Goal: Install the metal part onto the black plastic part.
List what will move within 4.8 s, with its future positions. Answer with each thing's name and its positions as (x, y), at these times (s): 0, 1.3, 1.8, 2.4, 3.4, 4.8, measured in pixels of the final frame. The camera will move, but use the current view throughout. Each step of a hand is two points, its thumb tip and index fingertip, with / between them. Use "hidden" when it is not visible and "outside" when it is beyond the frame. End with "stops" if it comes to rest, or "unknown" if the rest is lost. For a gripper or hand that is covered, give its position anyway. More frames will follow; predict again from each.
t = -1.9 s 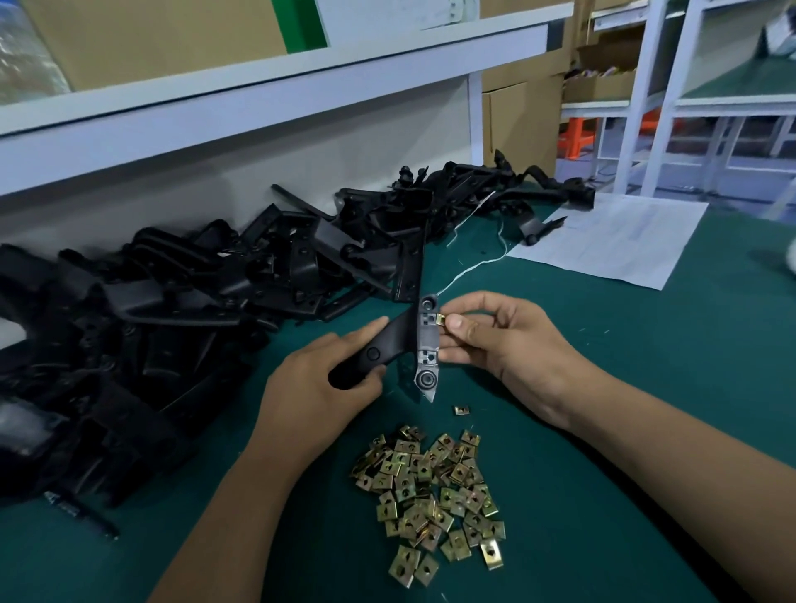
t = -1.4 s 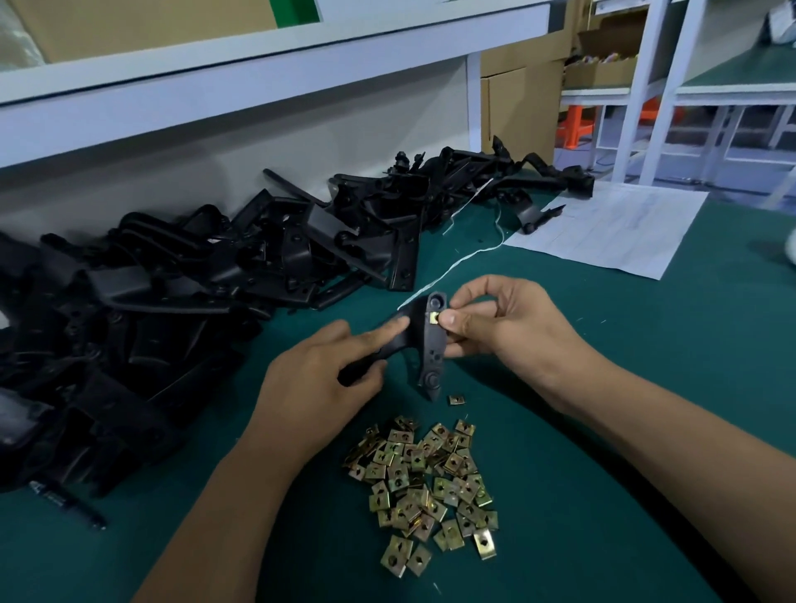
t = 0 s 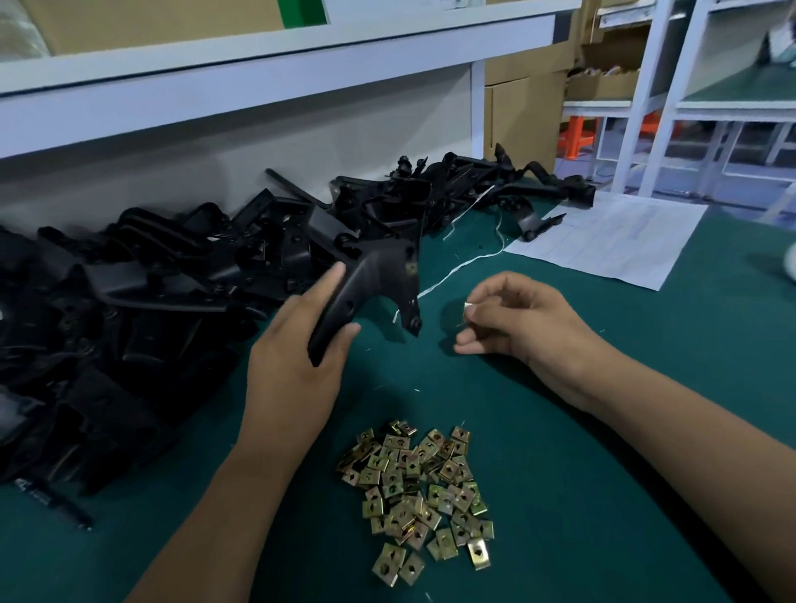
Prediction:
black plastic bracket: (373, 281) (383, 294) (357, 286) (372, 288) (384, 299) (397, 283)
brass metal clip: (410, 267) (420, 288) (391, 280) (407, 284) (418, 282) (436, 275)
brass metal clip: (468, 310) (403, 354) (402, 364) hidden (433, 319) (438, 311)
left hand: (353, 327)/(335, 264) (352, 345)/(349, 282) (325, 338)/(320, 277) (340, 343)/(335, 282) (356, 347)/(350, 295) (371, 340)/(361, 273)
right hand: (467, 314)/(470, 305) (460, 324)/(454, 327) (405, 362)/(394, 355) (421, 360)/(421, 361) (444, 317)/(429, 325) (408, 326)/(449, 360)

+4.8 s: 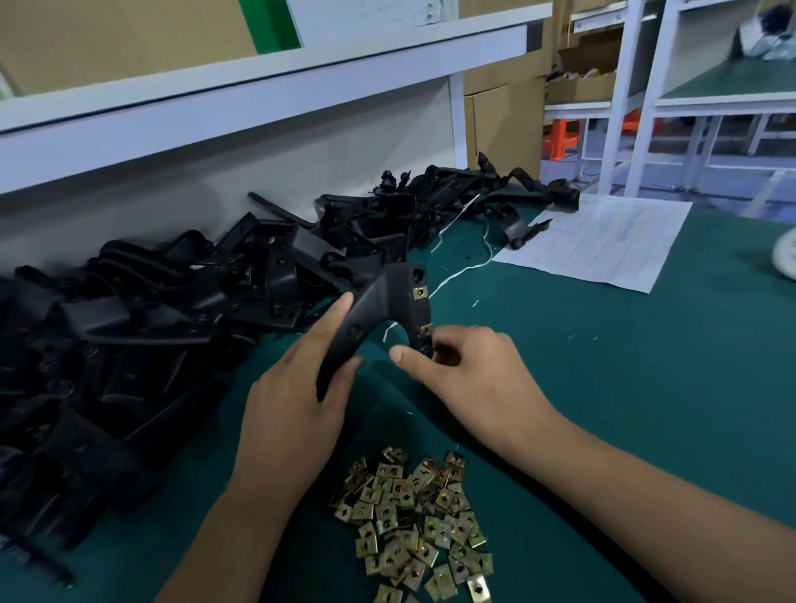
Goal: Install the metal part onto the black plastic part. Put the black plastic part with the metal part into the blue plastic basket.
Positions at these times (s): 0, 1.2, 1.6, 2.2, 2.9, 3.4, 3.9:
black plastic bracket: (316, 254) (316, 254) (316, 254) (316, 254) (312, 257) (256, 312) (270, 327)

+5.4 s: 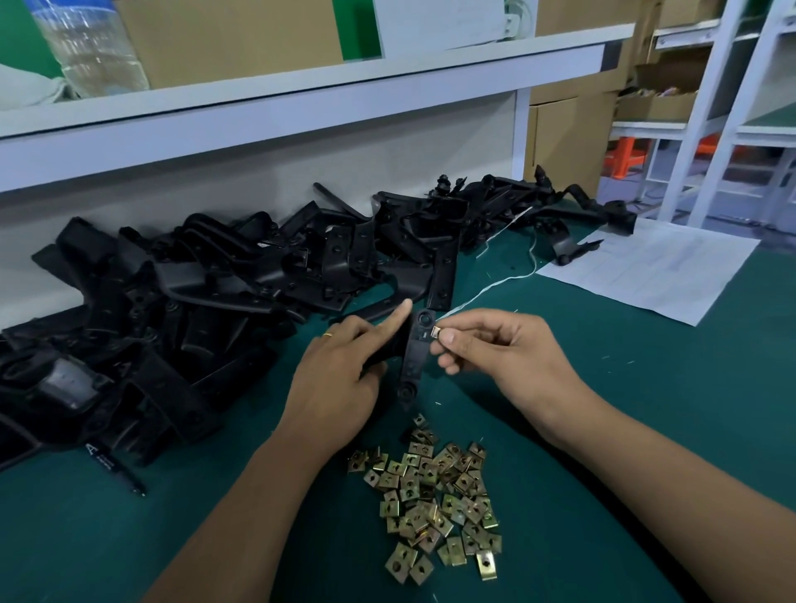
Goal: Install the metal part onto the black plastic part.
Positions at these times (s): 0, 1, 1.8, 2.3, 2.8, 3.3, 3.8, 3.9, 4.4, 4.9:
black plastic bracket: (405, 346) (413, 360) (409, 357) (406, 354) (411, 365) (368, 322) (385, 329) (387, 331) (394, 341) (396, 331)
brass metal clip: (437, 332) (439, 352) (438, 350) (442, 349) (436, 355) (381, 303) (403, 315) (407, 318) (417, 329) (414, 318)
brass metal clip: hidden hidden hidden hidden hidden (417, 421) (433, 363) (433, 356) hidden hidden
left hand: (377, 363)/(398, 294) (386, 370)/(428, 315) (391, 360)/(421, 301) (385, 358)/(414, 299) (390, 366)/(428, 309) (339, 339)/(346, 275) (359, 344)/(369, 283) (363, 346)/(375, 284) (367, 353)/(386, 293) (378, 350)/(387, 287)
right hand: (447, 338)/(438, 333) (443, 359)/(442, 313) (439, 351)/(449, 324) (447, 354)/(452, 336) (442, 359)/(447, 317) (415, 415)/(405, 407) (436, 372)/(443, 362) (439, 362)/(441, 342) (441, 376)/(453, 370) (428, 359)/(442, 357)

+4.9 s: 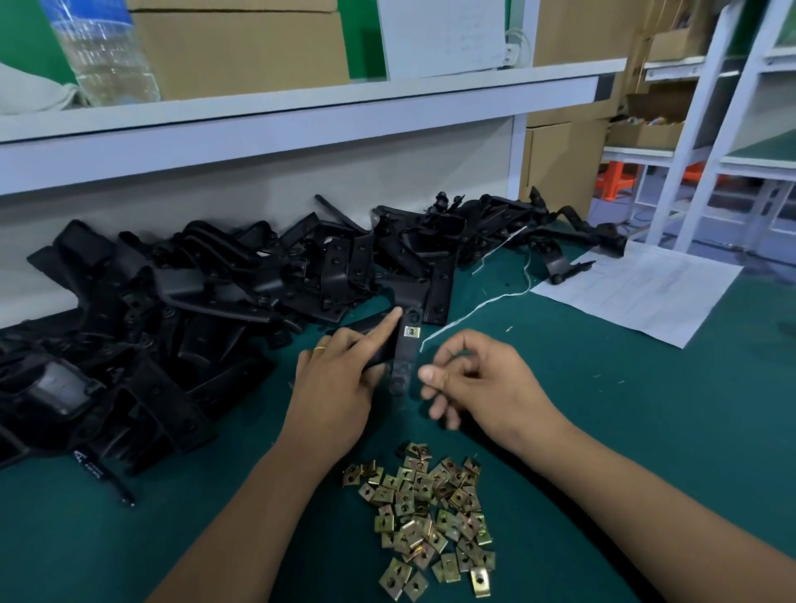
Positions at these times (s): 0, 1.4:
black plastic bracket: (396, 344) (406, 360)
brass metal clip: (412, 332) (429, 351)
left hand: (375, 363)/(387, 301) (380, 359)/(406, 306)
right hand: (425, 373)/(438, 371) (421, 384)/(446, 348)

